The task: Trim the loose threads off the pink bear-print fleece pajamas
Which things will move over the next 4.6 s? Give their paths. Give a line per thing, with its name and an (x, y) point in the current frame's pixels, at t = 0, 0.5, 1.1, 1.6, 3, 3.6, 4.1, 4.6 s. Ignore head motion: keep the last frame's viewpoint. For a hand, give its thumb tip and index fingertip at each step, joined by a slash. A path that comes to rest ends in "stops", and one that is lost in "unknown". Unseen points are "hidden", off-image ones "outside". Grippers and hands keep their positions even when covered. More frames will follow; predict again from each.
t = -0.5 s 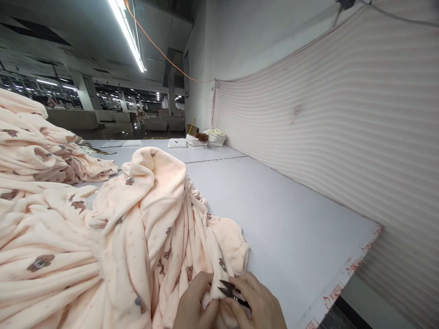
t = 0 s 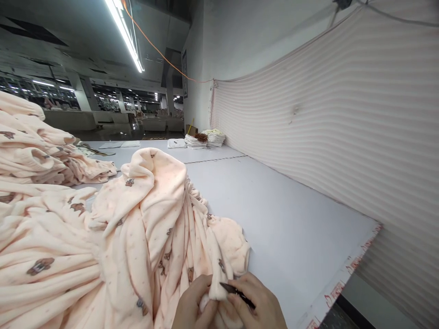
black thread snips: (237, 293) (242, 286) (239, 286) (243, 258) (241, 275) (251, 266) (255, 251) (256, 269)
pink bear-print fleece pajamas: (161, 242) (163, 242) (163, 241) (161, 238) (166, 233) stops
left hand: (216, 297)/(226, 286) (219, 294)/(221, 280) (220, 277)/(226, 285) (217, 295)/(218, 295) (219, 261)/(227, 270) (223, 274)/(221, 283) (227, 304)/(227, 287) (224, 277)/(228, 265)
right hand: (232, 296)/(224, 287) (242, 287)/(237, 277) (233, 288)/(228, 278) (250, 266)/(242, 252) (233, 275)/(230, 267) (245, 266)/(241, 261) (247, 251)/(245, 260) (256, 267)/(254, 263)

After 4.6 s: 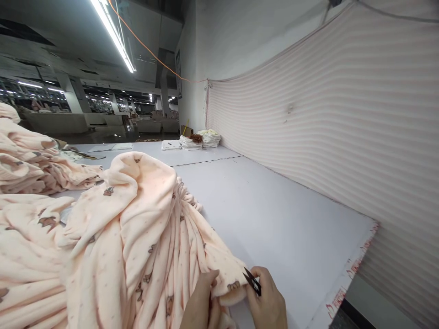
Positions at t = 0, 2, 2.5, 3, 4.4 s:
black thread snips: (253, 282) (249, 274) (204, 238) (184, 212) (245, 278)
pink bear-print fleece pajamas: (147, 247) hidden (135, 259) (139, 250) (150, 263)
right hand: (253, 280)/(251, 276) (241, 269)/(237, 276) (194, 238)/(193, 232) (179, 212)/(184, 202) (236, 272)/(234, 280)

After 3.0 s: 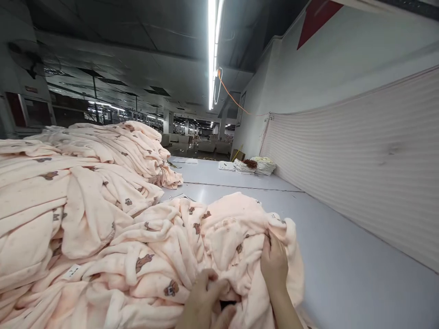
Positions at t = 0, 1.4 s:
black thread snips: (268, 238) outside
pink bear-print fleece pajamas: (233, 256) (257, 272)
left hand: (232, 306)/(230, 281) (277, 319)/(285, 276)
right hand: (266, 236)/(265, 227) outside

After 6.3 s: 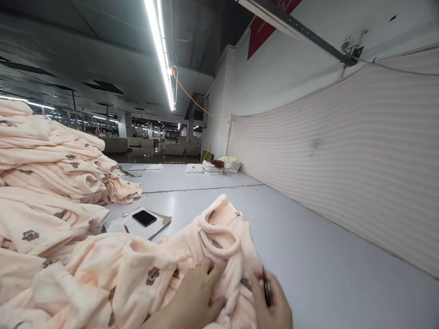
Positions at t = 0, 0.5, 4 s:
black thread snips: (266, 287) (246, 266) (303, 296)
pink bear-print fleece pajamas: (206, 265) (214, 266) (239, 290)
left hand: (218, 297)/(229, 263) (226, 268)/(227, 257) (259, 300)/(266, 303)
right hand: (253, 269)/(253, 263) (238, 259)/(234, 257) (284, 289)/(279, 279)

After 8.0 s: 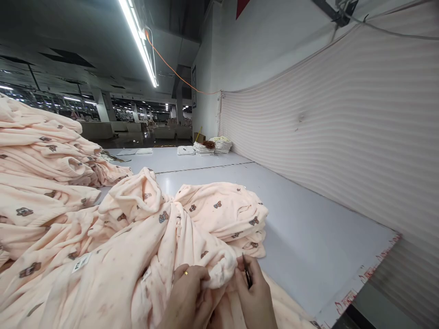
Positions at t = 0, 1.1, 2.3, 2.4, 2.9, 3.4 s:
black thread snips: (247, 272) (245, 292) (255, 261) (241, 286) (235, 280) (226, 269)
left hand: (205, 289)/(209, 291) (211, 282)/(218, 284) (215, 264)/(209, 283) (215, 262)/(208, 281) (214, 262)/(215, 280) (223, 280)/(225, 285)
right hand: (236, 269)/(235, 265) (234, 292)/(231, 275) (240, 257)/(239, 265) (229, 270)/(229, 262) (230, 282)/(227, 266) (230, 278)/(228, 262)

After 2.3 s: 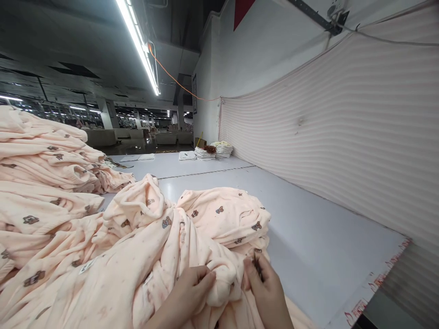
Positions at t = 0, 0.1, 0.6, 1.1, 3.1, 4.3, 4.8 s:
black thread snips: (258, 266) (244, 292) (239, 287) (229, 275) (300, 292) (268, 310) (271, 321)
pink bear-print fleece pajamas: (182, 260) (182, 261) (180, 260) (179, 261) (201, 278) (195, 280) (194, 280)
left hand: (218, 270)/(212, 290) (217, 267)/(211, 287) (217, 268)/(218, 287) (227, 286)/(228, 292) (285, 321)/(286, 290) unknown
right hand: (243, 262)/(242, 271) (232, 276)/(232, 267) (233, 288)/(230, 272) (233, 284)/(231, 267) (284, 281)/(279, 278) (271, 321)/(260, 299) (269, 322)/(262, 296)

